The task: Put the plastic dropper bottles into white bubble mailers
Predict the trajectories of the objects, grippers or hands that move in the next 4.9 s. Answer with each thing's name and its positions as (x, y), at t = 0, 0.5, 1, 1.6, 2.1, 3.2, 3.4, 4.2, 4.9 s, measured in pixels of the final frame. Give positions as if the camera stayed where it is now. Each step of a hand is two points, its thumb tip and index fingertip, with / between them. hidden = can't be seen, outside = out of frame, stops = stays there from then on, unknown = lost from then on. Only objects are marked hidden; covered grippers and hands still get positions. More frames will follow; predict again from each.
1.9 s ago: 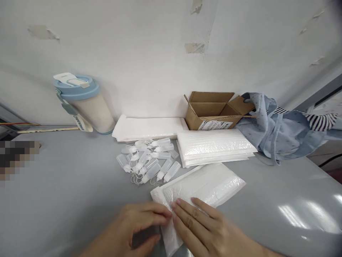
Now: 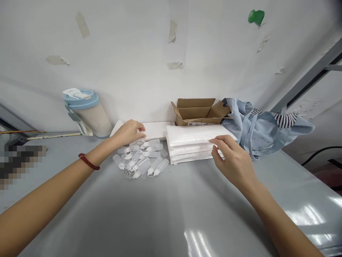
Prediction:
white bubble mailer: (149, 130) (149, 130) (143, 125) (130, 152) (169, 198) (185, 192) (184, 194) (181, 191) (186, 186)
clear plastic dropper bottle: (141, 168) (141, 168) (141, 168) (141, 168) (141, 168) (141, 168) (141, 168) (142, 169) (142, 178)
left hand: (148, 133)/(145, 132) (150, 136)/(149, 132) (144, 132)/(144, 126) (116, 154)/(128, 149) (133, 186)/(140, 170) (154, 207)/(154, 208) (155, 214)/(150, 213) (135, 176)/(137, 173) (132, 183)/(136, 181)
right hand: (218, 146)/(210, 142) (210, 150)/(204, 148) (205, 151)/(201, 143) (211, 154)/(200, 142) (184, 188)/(171, 178) (164, 224)/(157, 190) (165, 222)/(157, 192) (183, 201)/(166, 182) (184, 194)/(167, 173)

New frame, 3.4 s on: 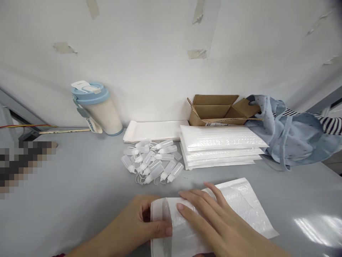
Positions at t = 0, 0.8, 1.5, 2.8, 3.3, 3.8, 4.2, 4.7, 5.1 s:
white bubble mailer: (214, 216) (208, 212) (213, 204) (215, 216) (218, 199) (216, 223) (218, 225) (219, 220) (221, 202)
clear plastic dropper bottle: (154, 173) (155, 173) (158, 189) hidden hidden hidden hidden hidden hidden
clear plastic dropper bottle: (168, 169) (168, 169) (168, 169) (169, 175) (158, 192) hidden hidden hidden hidden
clear plastic dropper bottle: (175, 172) (175, 172) (175, 172) (175, 172) (175, 172) (175, 172) (175, 172) (174, 174) (163, 194)
left hand: (176, 236)/(168, 231) (147, 181)/(148, 176) (146, 193)/(151, 190) (153, 183)/(156, 188) (139, 182)/(136, 194) (171, 226)/(168, 235) (152, 193)/(161, 183) (156, 191)/(165, 182) (149, 187)/(154, 193)
right hand: (190, 250)/(178, 208) (208, 220)/(188, 196) (206, 210)/(187, 184) (209, 232)/(183, 205) (214, 206)/(192, 182) (197, 239)/(180, 211) (193, 249)/(180, 215) (207, 236)/(185, 201) (214, 210)/(191, 179)

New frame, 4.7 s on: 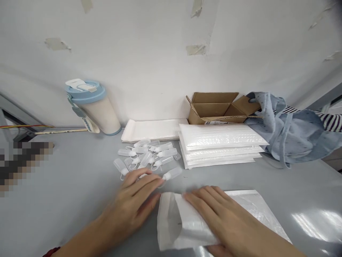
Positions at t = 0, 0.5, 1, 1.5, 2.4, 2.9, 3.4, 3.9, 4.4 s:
white bubble mailer: (219, 220) (221, 201) (219, 214) (216, 225) (251, 237) (236, 219) (225, 207) (218, 198) (214, 208)
clear plastic dropper bottle: (173, 173) (162, 195) (178, 217) hidden hidden hidden hidden hidden hidden
clear plastic dropper bottle: hidden (152, 173) (152, 173) (152, 173) (151, 175) (152, 177) (151, 183) stops
clear plastic dropper bottle: hidden hidden hidden hidden (146, 163) (146, 163) (145, 166) (160, 177) (173, 217)
left hand: (154, 192)/(164, 182) (147, 188)/(152, 194) (166, 219)/(170, 227) (164, 214)/(168, 228) (138, 174)/(134, 186) (139, 176)/(135, 187) (140, 175)/(138, 184) (142, 188)/(141, 197) (166, 214)/(166, 224)
right hand: (207, 235)/(184, 201) (214, 209)/(191, 179) (209, 223)/(188, 185) (193, 246)/(183, 197) (239, 224)/(235, 189) unknown

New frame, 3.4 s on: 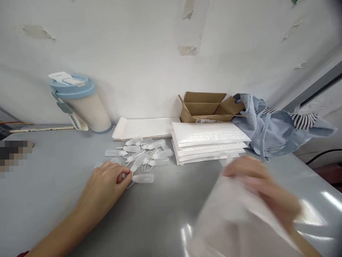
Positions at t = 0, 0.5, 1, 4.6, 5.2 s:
white bubble mailer: (213, 197) (206, 190) (203, 199) (216, 209) (212, 208)
clear plastic dropper bottle: (137, 163) (152, 173) (165, 209) hidden hidden
left hand: (132, 172)/(130, 181) (134, 184)/(133, 193) (158, 207)/(158, 216) unknown

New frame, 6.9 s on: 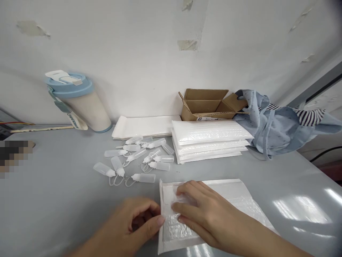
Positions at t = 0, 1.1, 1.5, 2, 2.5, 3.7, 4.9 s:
white bubble mailer: (213, 214) (199, 210) (198, 213) (195, 216) (199, 196) (215, 196) (218, 127)
left hand: (167, 220)/(163, 230) (162, 216)/(166, 208) (161, 226)/(169, 207) (164, 231)/(177, 205) (149, 194)/(148, 194) (163, 199)/(170, 203) (162, 129)/(159, 126)
right hand: (182, 216)/(174, 212) (198, 180)/(197, 190) (198, 181)/(196, 191) (196, 183)/(195, 195) (169, 252)/(166, 212) (210, 237)/(191, 231) (225, 219)/(214, 223)

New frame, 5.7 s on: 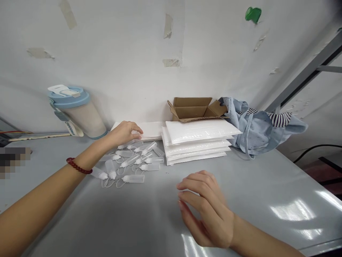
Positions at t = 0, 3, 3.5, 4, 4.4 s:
white bubble mailer: (144, 130) (180, 208) (182, 204) (182, 202) (188, 187)
left hand: (143, 136)/(141, 135) (145, 196)/(139, 206) (147, 197)/(143, 207) (145, 187)/(140, 203) (128, 181)/(136, 177)
right hand: (187, 200)/(179, 200) (187, 238)/(158, 191) (171, 238)/(156, 185) (170, 222)/(157, 192) (177, 202)/(165, 178)

